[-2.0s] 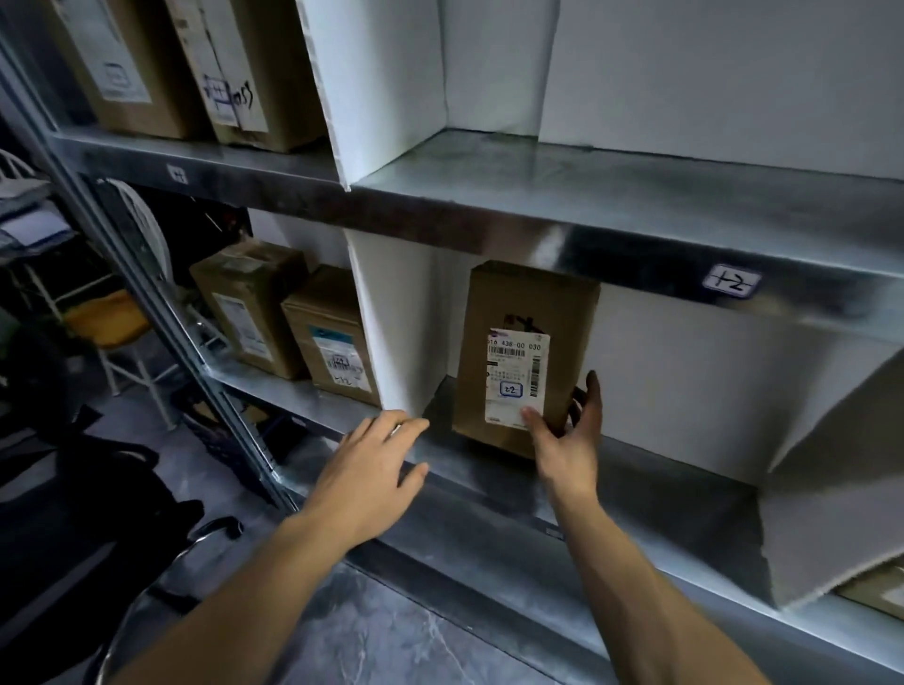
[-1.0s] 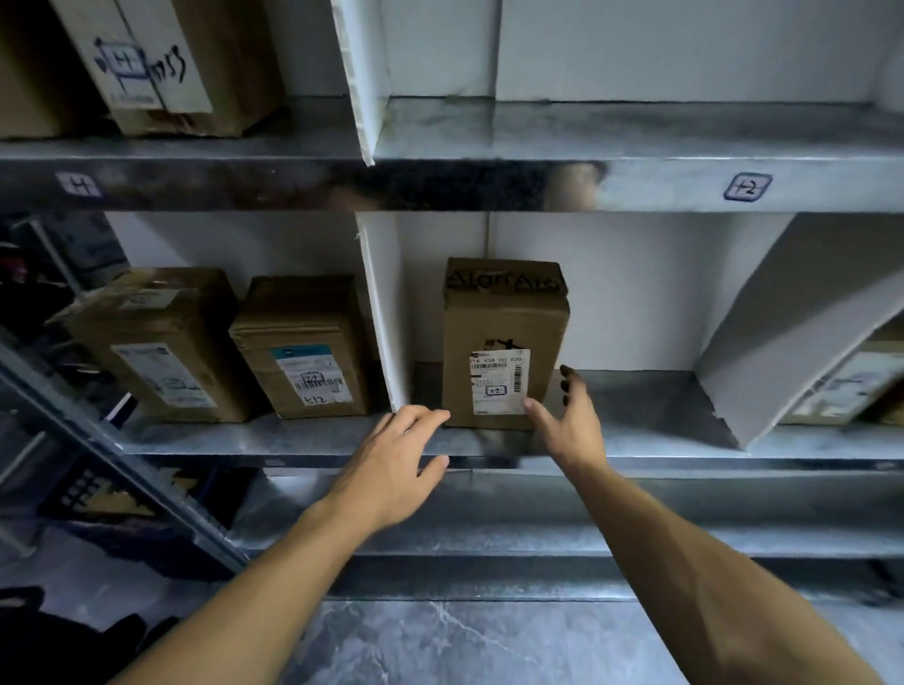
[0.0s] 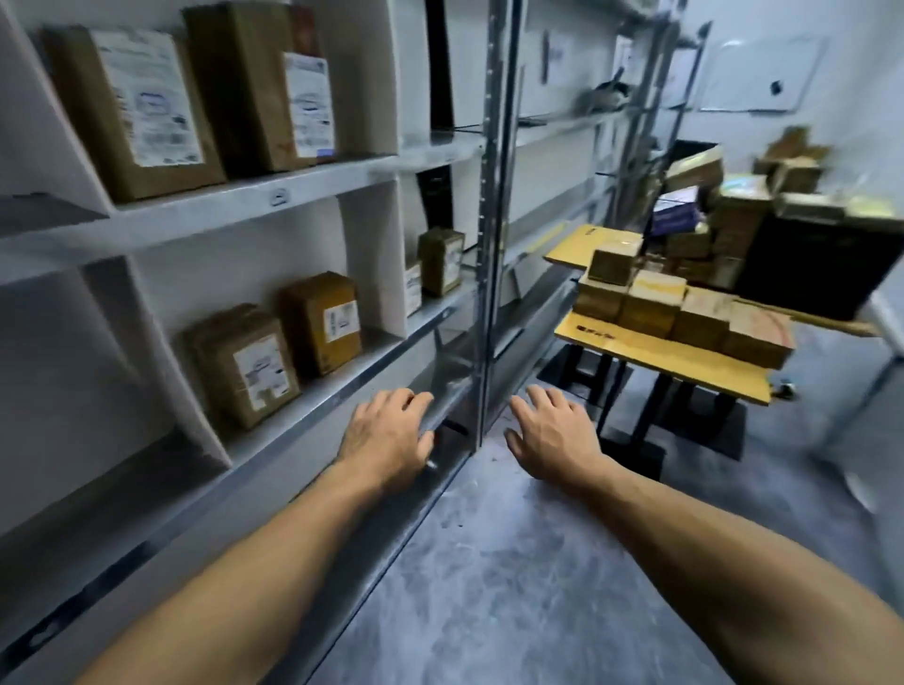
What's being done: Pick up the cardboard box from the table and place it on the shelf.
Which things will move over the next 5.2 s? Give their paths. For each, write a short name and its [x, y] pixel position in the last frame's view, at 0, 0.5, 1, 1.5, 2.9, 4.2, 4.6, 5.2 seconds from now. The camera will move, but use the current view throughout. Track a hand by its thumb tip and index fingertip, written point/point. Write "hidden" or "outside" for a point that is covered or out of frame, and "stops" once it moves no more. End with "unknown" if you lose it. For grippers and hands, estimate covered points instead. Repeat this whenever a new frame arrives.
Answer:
small box with yellow tape and 2-2 label: [613, 264] [613, 264] [613, 264] [613, 264] [644, 245] [630, 237] [638, 233] [607, 266]
left hand: [433, 428]/[429, 392] [620, 400]/[618, 373] [638, 330]/[637, 315] [632, 276]/[631, 263] [625, 238]/[625, 226] [619, 238]/[616, 223] [627, 246]/[623, 227] [604, 283]/[588, 265]
right hand: [507, 431]/[518, 412] [699, 419]/[712, 404] [696, 341]/[709, 335] [677, 289]/[687, 283] [662, 239]/[667, 236] [653, 247]/[654, 236] [648, 248]/[661, 226] [616, 282]/[624, 253]

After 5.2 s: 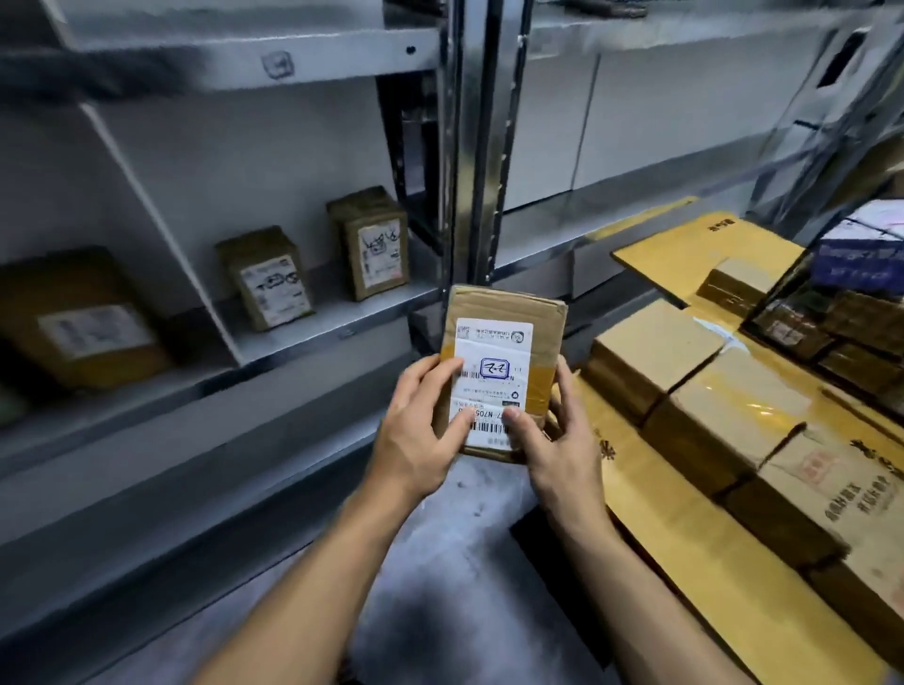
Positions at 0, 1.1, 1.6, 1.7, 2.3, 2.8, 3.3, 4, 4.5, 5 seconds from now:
small box with yellow tape and 2-2 label: [500, 371] outside outside outside outside outside outside outside hidden hidden
left hand: [471, 412]/[459, 360] outside outside outside outside outside outside outside outside outside
right hand: [506, 411]/[552, 353] outside outside outside outside outside outside outside outside outside

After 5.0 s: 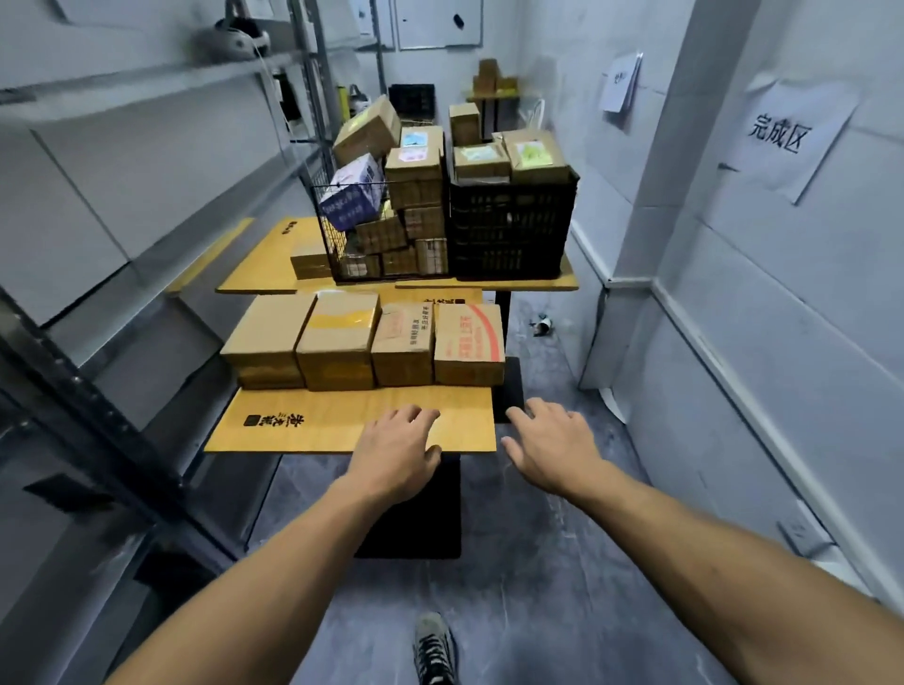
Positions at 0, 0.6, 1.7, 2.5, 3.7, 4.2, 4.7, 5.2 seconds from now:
cardboard box with red stripe: [469, 343] [469, 343] [492, 305] [496, 285] [499, 274] [499, 276] [444, 293] [270, 367]
left hand: [441, 441]/[439, 405] [450, 332]/[449, 321] [473, 297]/[457, 289] [514, 287]/[475, 273] [497, 284]/[469, 267] [493, 300]/[466, 268] [448, 327]/[414, 296] [258, 446]/[223, 435]
right hand: [504, 437]/[512, 418] [479, 335]/[489, 327] [515, 320]/[520, 296] [523, 296]/[518, 284] [539, 288]/[537, 260] [532, 281]/[533, 264] [466, 308]/[477, 272] [311, 387]/[310, 329]

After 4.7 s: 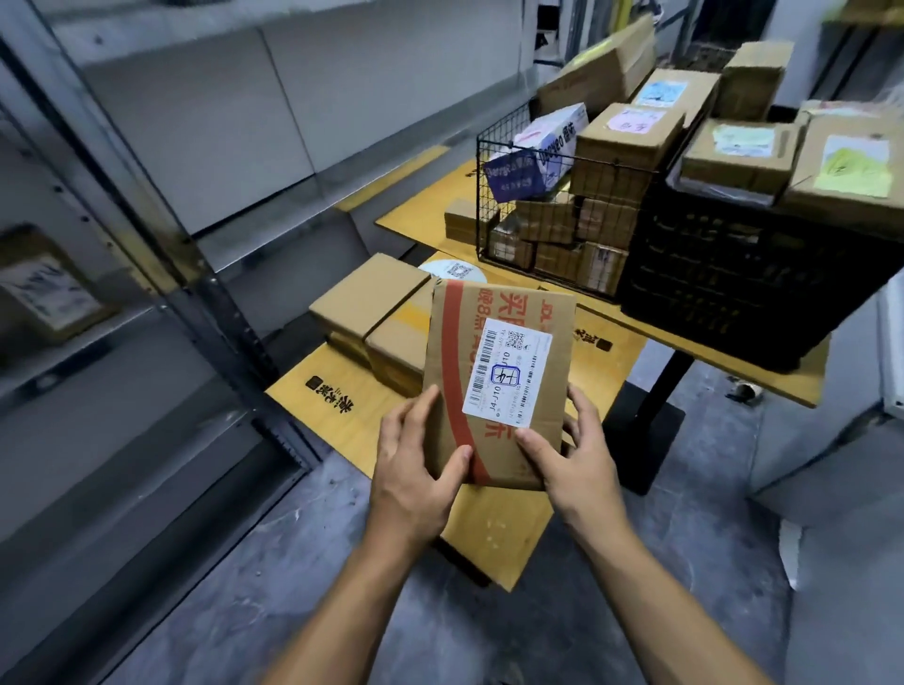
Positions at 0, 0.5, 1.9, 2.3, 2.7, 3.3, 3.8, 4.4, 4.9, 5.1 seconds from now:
cardboard box with red stripe: [499, 384] [63, 477] hidden hidden hidden hidden outside outside stops
left hand: [466, 449]/[436, 383] [73, 555]/[67, 509] unknown
right hand: [516, 427]/[563, 376] [222, 470]/[231, 406] unknown

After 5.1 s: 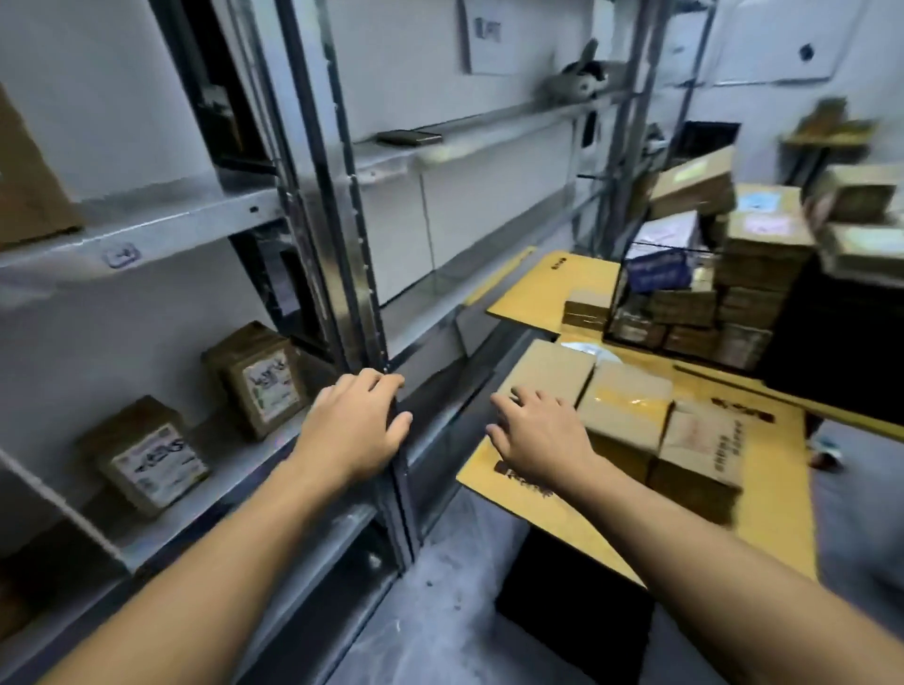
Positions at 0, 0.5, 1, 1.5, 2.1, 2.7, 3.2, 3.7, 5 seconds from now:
crumpled box with black print and red stamp: [701, 459] [701, 459] [715, 465] [739, 470] [748, 438] [758, 439] [709, 432] [567, 412] [211, 156]
left hand: [409, 408]/[401, 374] [661, 451]/[655, 420] [720, 462]/[712, 443] [751, 462]/[736, 429] [770, 427]/[750, 405] [760, 423]/[740, 396] [732, 424]/[712, 391] [595, 421]/[586, 377] [156, 300]/[122, 250]
right hand: [485, 424]/[492, 398] [712, 476]/[717, 450] [738, 470]/[747, 442] [777, 478]/[783, 447] [817, 456]/[823, 425] [829, 447]/[852, 417] [801, 430]/[799, 408] [638, 410]/[644, 371] [240, 165]/[262, 111]

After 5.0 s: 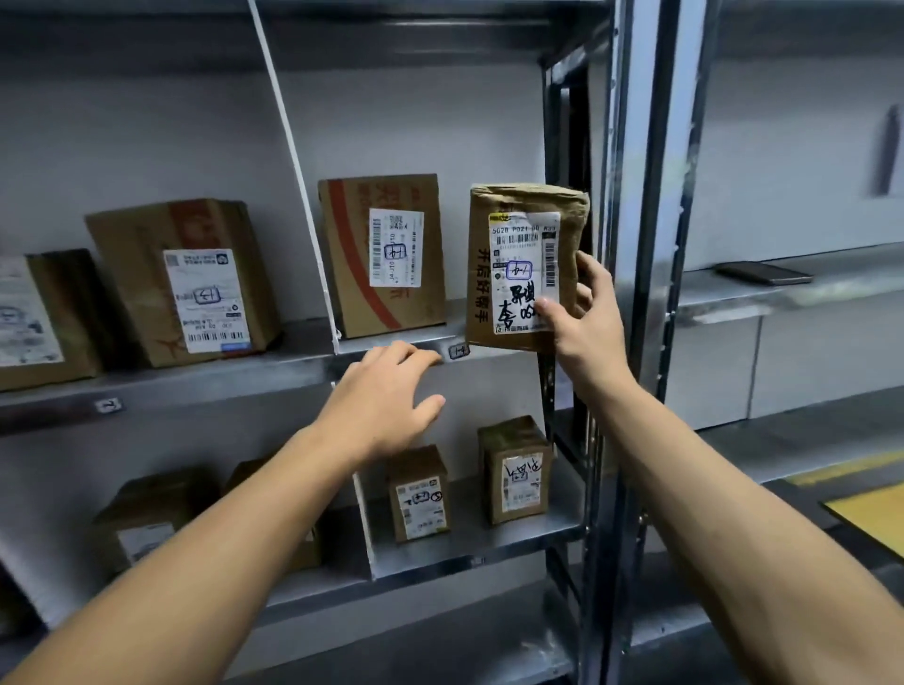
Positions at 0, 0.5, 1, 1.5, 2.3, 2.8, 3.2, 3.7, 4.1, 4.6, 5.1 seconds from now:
crumpled box with black print and red stamp: [524, 267] [492, 259] [485, 260] [485, 256] [485, 256] hidden hidden hidden hidden hidden hidden
left hand: [442, 390]/[438, 346] [450, 336]/[446, 301] [464, 328]/[460, 301] [469, 372]/[466, 339] outside/[771, 633] outside outside outside outside outside outside
right hand: [539, 297]/[574, 253] [520, 267]/[538, 228] [522, 270]/[543, 227] [543, 337]/[544, 316] outside outside outside outside outside outside outside

